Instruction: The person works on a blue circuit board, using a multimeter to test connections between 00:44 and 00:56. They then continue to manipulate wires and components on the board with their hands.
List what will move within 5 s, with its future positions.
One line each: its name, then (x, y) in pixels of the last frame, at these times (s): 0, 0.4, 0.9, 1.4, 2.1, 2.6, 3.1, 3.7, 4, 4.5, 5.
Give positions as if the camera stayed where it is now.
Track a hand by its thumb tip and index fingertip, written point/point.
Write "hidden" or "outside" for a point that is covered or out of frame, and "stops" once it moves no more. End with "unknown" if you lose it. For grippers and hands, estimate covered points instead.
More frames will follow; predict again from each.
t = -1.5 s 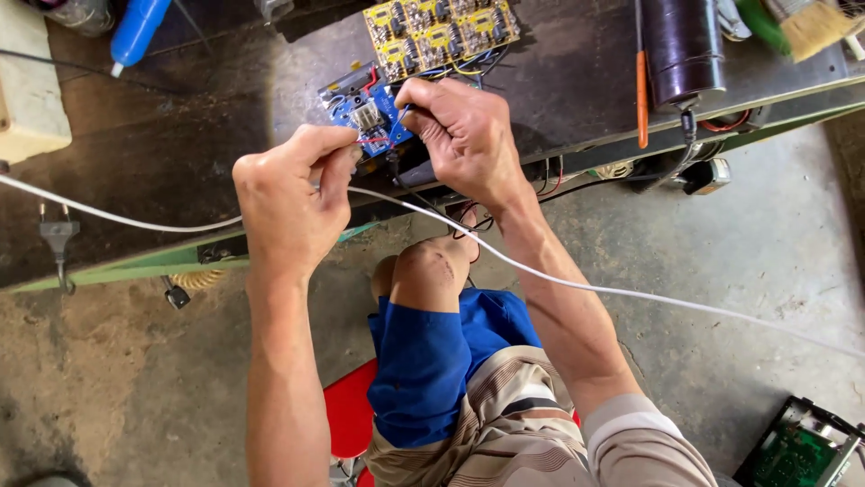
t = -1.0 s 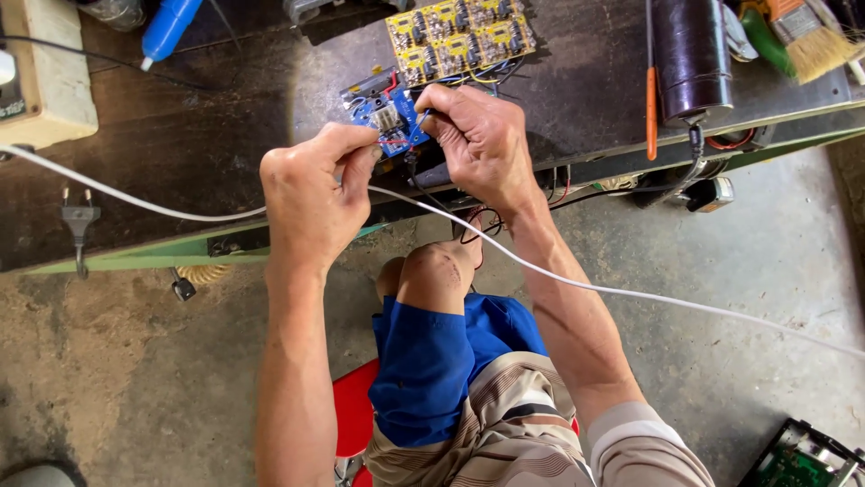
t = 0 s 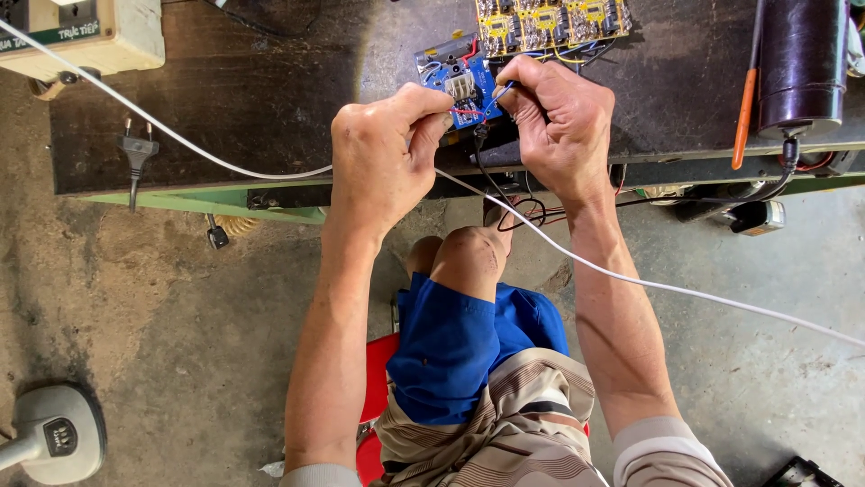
red digital multimeter: hidden hidden hidden hidden hidden hidden hidden (560, 194) (611, 251) (672, 61) (668, 79)
grey test probe with red lead: hidden hidden hidden hidden hidden hidden hidden hidden (646, 246) (710, 51) (707, 133)
grey test probe with black lead: hidden hidden hidden hidden hidden hidden hidden hidden (632, 261) (683, 61) (707, 83)
black power cable with red and blue leads: (480, 137) (481, 137) (524, 168) (631, 253) (645, 208) (650, 191) (650, 191) (650, 191) hidden hidden hidden
left hand: (435, 110)/(446, 121) (438, 110)/(448, 119) (477, 127)/(489, 139) (556, 221)/(620, 199) (464, 334)/(467, 325) (481, 331)/(485, 322) (475, 327)/(479, 317) (441, 296)/(443, 293) (459, 147)/(435, 95) (473, 135)/(425, 55) (463, 137)/(408, 46)
right hand: (505, 84)/(498, 83) (504, 84)/(499, 83) (533, 118)/(525, 113) (621, 250)/(603, 226) (706, 188)/(690, 184) (604, 158)/(610, 173) (557, 143)/(584, 136) (542, 206)/(570, 207) (600, 278)/(624, 243) (637, 82)/(697, 90) (676, 141)/(690, 117)

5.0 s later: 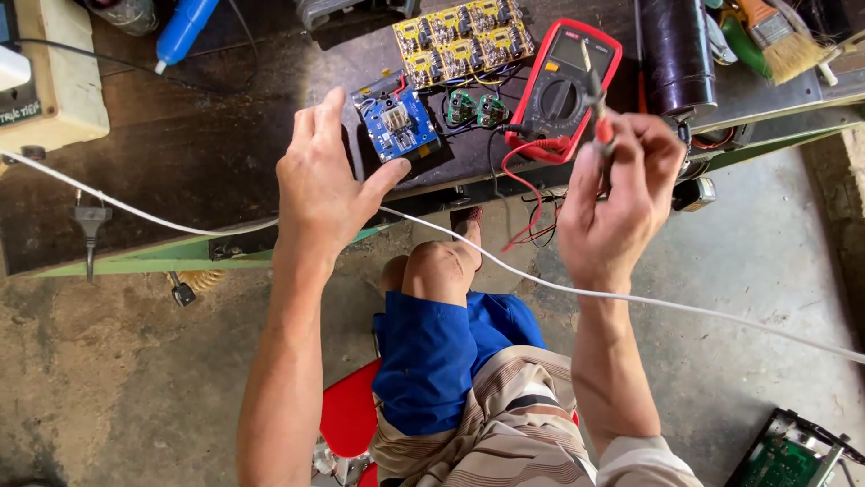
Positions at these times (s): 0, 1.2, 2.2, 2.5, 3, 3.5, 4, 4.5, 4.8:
red digital multimeter: (564, 92) (595, 56) (611, 51) (595, 58) (605, 57) (601, 53) (601, 48) (603, 53) (593, 69)
grey test probe with red lead: (604, 133) (643, 171) (696, 135) (658, 137) (654, 130) (648, 127) (647, 125) (662, 145) (573, 223)
grey test probe with black lead: (595, 92) (629, 133) (720, 97) (670, 91) (656, 94) (650, 94) (649, 92) (676, 104) (563, 173)
left hand: (404, 164)/(339, 91) (598, 113)/(586, 24) (645, 97)/(558, 3) (619, 95)/(538, 29) (604, 78)/(591, 77) (575, 80)/(591, 76) (580, 75)/(593, 75) (597, 91)/(590, 84) (542, 198)/(561, 195)
right hand: (582, 143)/(588, 121) (560, 150)/(600, 105) (667, 100)/(651, 89) (624, 109)/(624, 90) (612, 106)/(616, 85) (609, 105)/(616, 78) (608, 106)/(616, 77) (628, 118)/(630, 108) (543, 208)/(540, 230)

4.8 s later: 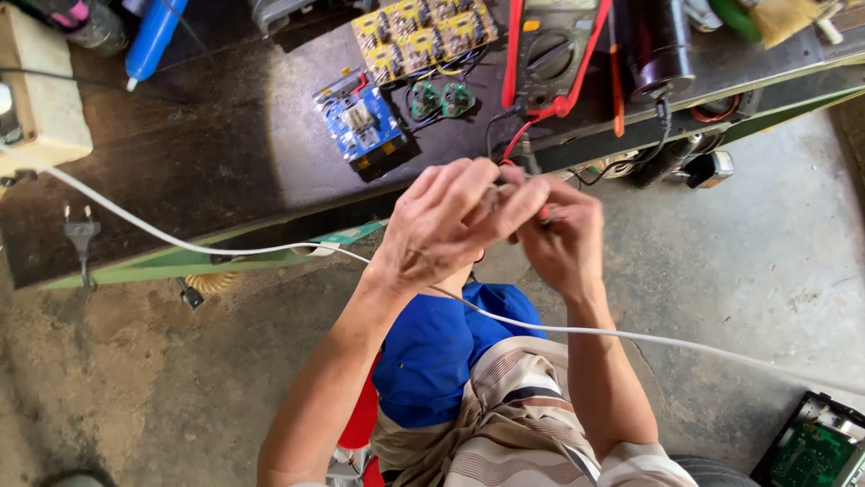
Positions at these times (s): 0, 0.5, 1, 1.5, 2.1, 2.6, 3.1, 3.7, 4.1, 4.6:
grey test probe with red lead: (543, 214) (473, 191) (410, 222) (346, 253) (222, 196) (270, 194) (283, 197) (282, 199) (277, 199) (285, 196)
grey test probe with black lead: (530, 162) (411, 241) (456, 275) (501, 209) (487, 157) (468, 146) (477, 142) (474, 140) stops
left hand: (496, 192)/(515, 187) (362, 202)/(363, 175) (417, 242)/(425, 222) (377, 235)/(365, 182) (247, 183)/(264, 149) (305, 179)/(307, 151) (316, 183)/(320, 157) (318, 180)/(319, 160) (314, 178)/(315, 159) (322, 175)/(325, 162)
right hand: (511, 200)/(511, 222) (435, 198)/(425, 198) (407, 250)/(435, 158) (468, 193)/(448, 172) (453, 149)/(440, 143) (415, 134)/(429, 130) (417, 131)/(432, 128) (413, 132)/(426, 127) stops

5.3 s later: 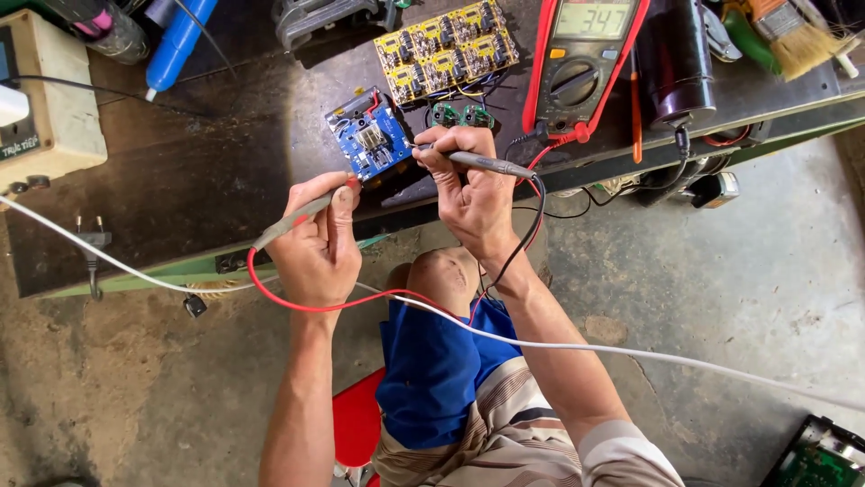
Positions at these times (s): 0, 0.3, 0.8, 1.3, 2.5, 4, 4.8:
red digital multimeter: (581, 62) (581, 62) (581, 62) (581, 62) (579, 42) (534, 252) hidden
grey test probe with red lead: (305, 212) (301, 213) (304, 213) (310, 212) (616, 151) (568, 297) hidden
grey test probe with black lead: (484, 162) (482, 162) (491, 162) (487, 190) (595, 208) (575, 308) hidden
left hand: (347, 190)/(350, 175) (346, 190)/(349, 174) (343, 189)/(349, 175) (348, 189)/(350, 174) (567, 83)/(561, 92) (325, 323)/(322, 315) (349, 345)/(350, 348)
right hand: (428, 147)/(439, 147) (428, 148)/(440, 149) (427, 145)/(436, 151) (433, 168)/(438, 164) (559, 177)/(636, 138) (555, 300)/(561, 294) (528, 183)/(537, 189)

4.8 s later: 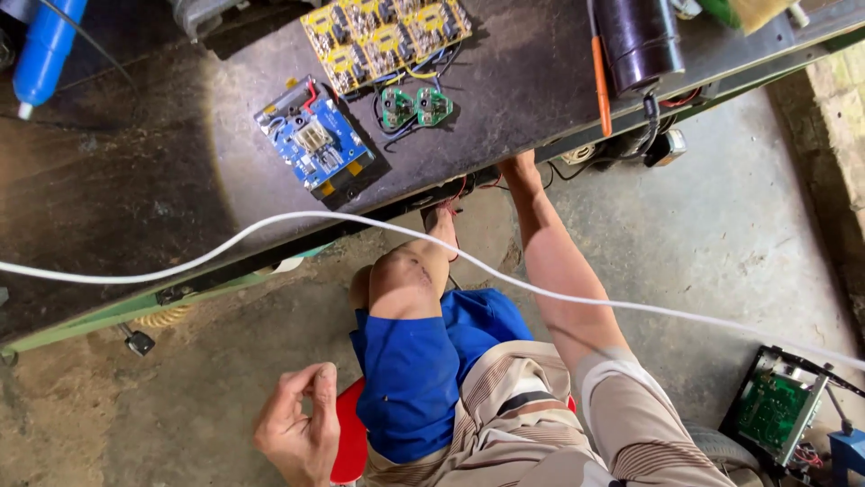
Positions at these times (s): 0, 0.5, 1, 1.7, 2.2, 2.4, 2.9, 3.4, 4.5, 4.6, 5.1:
black power cable with red and blue leads: hidden hidden (565, 228) (557, 232) (593, 197) (651, 260) (501, 189) (466, 273) (304, 283) (321, 279) (333, 288)
left hand: (326, 368)/(327, 370) (360, 360)/(362, 361) (462, 418)/(455, 413) (531, 278)/(529, 257) (595, 266)/(535, 290) (736, 352)/(625, 290) (442, 292)/(472, 267) (411, 275)/(430, 255) (276, 272)/(296, 226) (296, 267)/(313, 226) (308, 270)/(324, 240)
right hand: (493, 163)/(503, 168) (546, 206)/(559, 202) (564, 195)/(551, 225) (651, 158)/(604, 182) (452, 318)/(457, 271) (461, 258)/(468, 269) (706, 193)/(643, 181) (593, 285)/(560, 245) (545, 85)/(571, 47) (497, 117)/(510, 87) (364, 121)/(367, 63)

